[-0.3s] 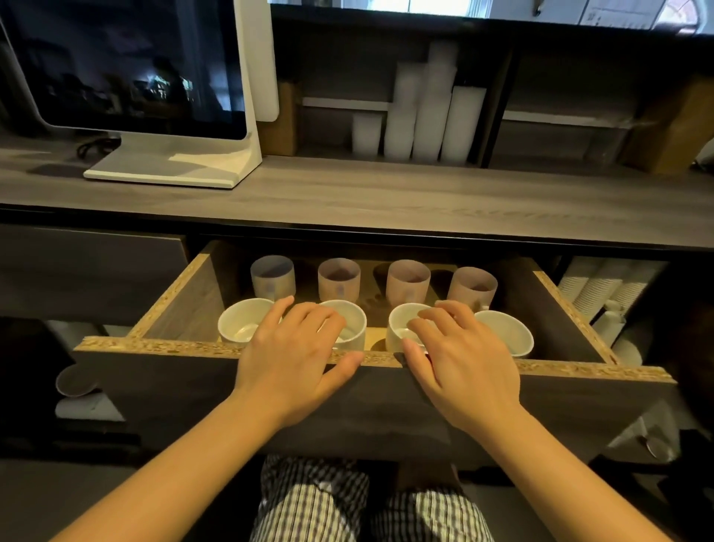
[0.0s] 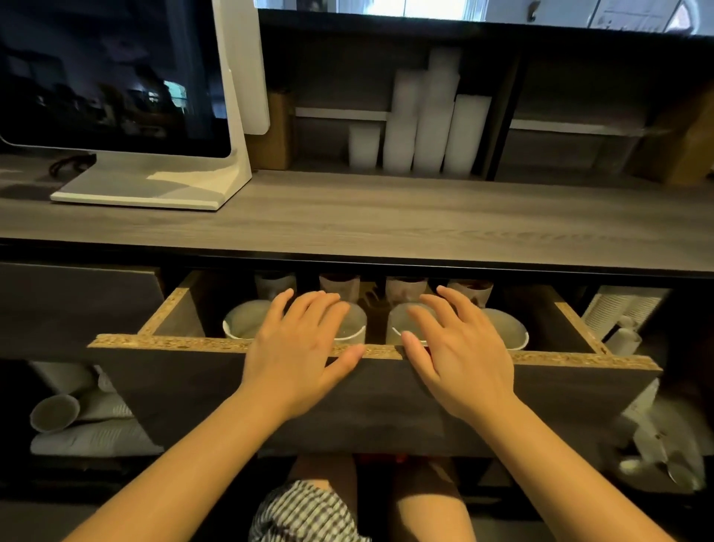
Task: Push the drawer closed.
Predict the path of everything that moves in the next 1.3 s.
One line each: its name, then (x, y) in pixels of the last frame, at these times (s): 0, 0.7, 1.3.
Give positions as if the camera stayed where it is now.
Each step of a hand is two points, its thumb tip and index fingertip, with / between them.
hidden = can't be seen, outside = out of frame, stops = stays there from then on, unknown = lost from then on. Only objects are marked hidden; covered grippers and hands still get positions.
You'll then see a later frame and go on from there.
gray wooden drawer: (375, 397) (375, 356) (373, 317)
left hand: (354, 341)/(333, 317) (369, 322)/(335, 264) (361, 295)/(340, 264)
right hand: (402, 327)/(412, 312) (382, 324)/(411, 261) (384, 294)/(405, 261)

